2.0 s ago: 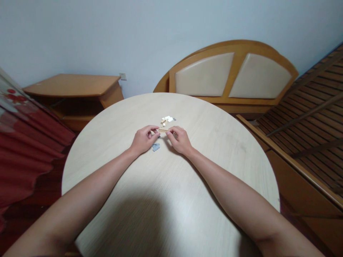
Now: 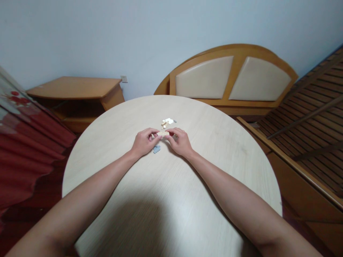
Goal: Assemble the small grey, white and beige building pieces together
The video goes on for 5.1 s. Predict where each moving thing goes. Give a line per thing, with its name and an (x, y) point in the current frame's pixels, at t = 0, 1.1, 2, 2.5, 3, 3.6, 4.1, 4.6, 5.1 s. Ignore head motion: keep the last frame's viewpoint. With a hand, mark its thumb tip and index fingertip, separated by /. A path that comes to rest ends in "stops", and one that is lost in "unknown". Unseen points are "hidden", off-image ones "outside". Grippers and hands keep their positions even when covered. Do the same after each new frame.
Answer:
long beige building plate: (163, 133) (164, 132) (163, 133) (163, 134) (164, 133) (164, 133) (165, 133) (176, 134) hidden
left hand: (161, 136)/(160, 133) (158, 136)/(160, 132) (159, 134)/(161, 135) (160, 136)/(161, 133) (162, 137)/(161, 135) (162, 137)/(159, 136) (158, 134)/(158, 127) (155, 132)/(157, 129) (155, 131)/(157, 129)
right hand: (165, 135)/(164, 133) (167, 135)/(165, 131) (167, 133)/(165, 136) (166, 133)/(165, 135) (167, 134)/(164, 130) (167, 135)/(165, 131) (169, 134)/(168, 132) (179, 135)/(180, 135) (171, 137)/(169, 131)

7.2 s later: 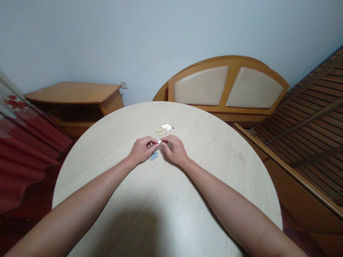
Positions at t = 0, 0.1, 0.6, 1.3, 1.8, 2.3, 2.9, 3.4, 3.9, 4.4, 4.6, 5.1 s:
small white building piece: (159, 141) (159, 142) (159, 142) (159, 143) (160, 143) (167, 141) (178, 150) stops
small grey building piece: (173, 128) (173, 128) (173, 128) (173, 128) (173, 128) (173, 128) (173, 128) (174, 128) (174, 133) (160, 142) stops
left hand: (159, 145)/(158, 145) (159, 145)/(158, 145) (159, 144)/(158, 142) (160, 145)/(159, 145) (160, 145)/(160, 143) (154, 140)/(154, 138) (151, 138)/(153, 138) (151, 139)/(153, 139) (154, 140)/(156, 140) (158, 144)/(158, 144) stops
right hand: (161, 143)/(159, 143) (161, 143)/(158, 143) (162, 145)/(155, 141) (159, 144)/(159, 147) (161, 143)/(159, 146) (168, 141)/(167, 144) (181, 140)/(180, 143) (177, 132)/(173, 131) (177, 136)/(173, 132) (161, 143)/(158, 140) stops

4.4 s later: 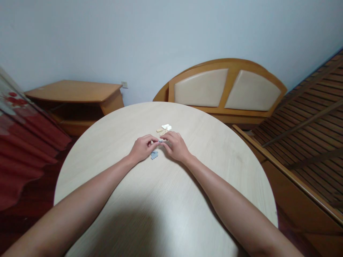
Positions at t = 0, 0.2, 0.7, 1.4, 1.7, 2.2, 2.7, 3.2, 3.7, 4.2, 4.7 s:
small grey building piece: (161, 141) (160, 142) (160, 140) (161, 140) (161, 141) (161, 142) (153, 149) (149, 155) (149, 155) (149, 155) hidden
white building plate: (169, 128) (169, 128) (169, 128) (169, 128) (169, 128) (169, 128) (169, 128) (169, 128) (168, 128) (185, 138) (159, 142)
left hand: (159, 143)/(159, 143) (159, 142)/(158, 144) (159, 142)/(160, 144) (159, 143)/(160, 144) (159, 143)/(160, 144) (159, 143)/(160, 143) (153, 151)/(154, 151) (150, 148)/(152, 149) (150, 144)/(152, 148) (150, 143)/(152, 147) (159, 145)/(160, 143)
right hand: (162, 142)/(159, 140) (162, 141)/(161, 142) (162, 140)/(160, 141) (163, 140)/(160, 142) (163, 141)/(160, 142) (164, 141)/(160, 142) (164, 140)/(164, 140) (180, 129)/(176, 131) (173, 130)/(167, 130) (187, 137)/(185, 138) (161, 142)/(158, 143)

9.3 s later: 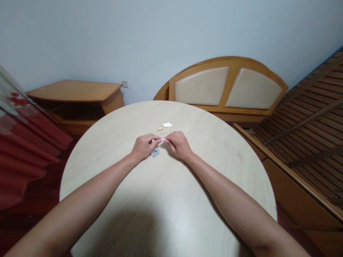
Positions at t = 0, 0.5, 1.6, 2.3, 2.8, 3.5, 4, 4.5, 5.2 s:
white building plate: (163, 140) (164, 140) (177, 147) (177, 150) (177, 150) hidden hidden hidden hidden
thin beige building plate: hidden hidden (163, 132) (163, 132) (163, 132) (163, 139) stops
right hand: (164, 140)/(163, 143) (163, 140)/(162, 142) (182, 147)/(180, 149) (178, 132)/(173, 131) (174, 131)/(172, 132) (166, 139)/(165, 141) (165, 139)/(163, 141) (167, 138)/(165, 138) (168, 137)/(167, 142)

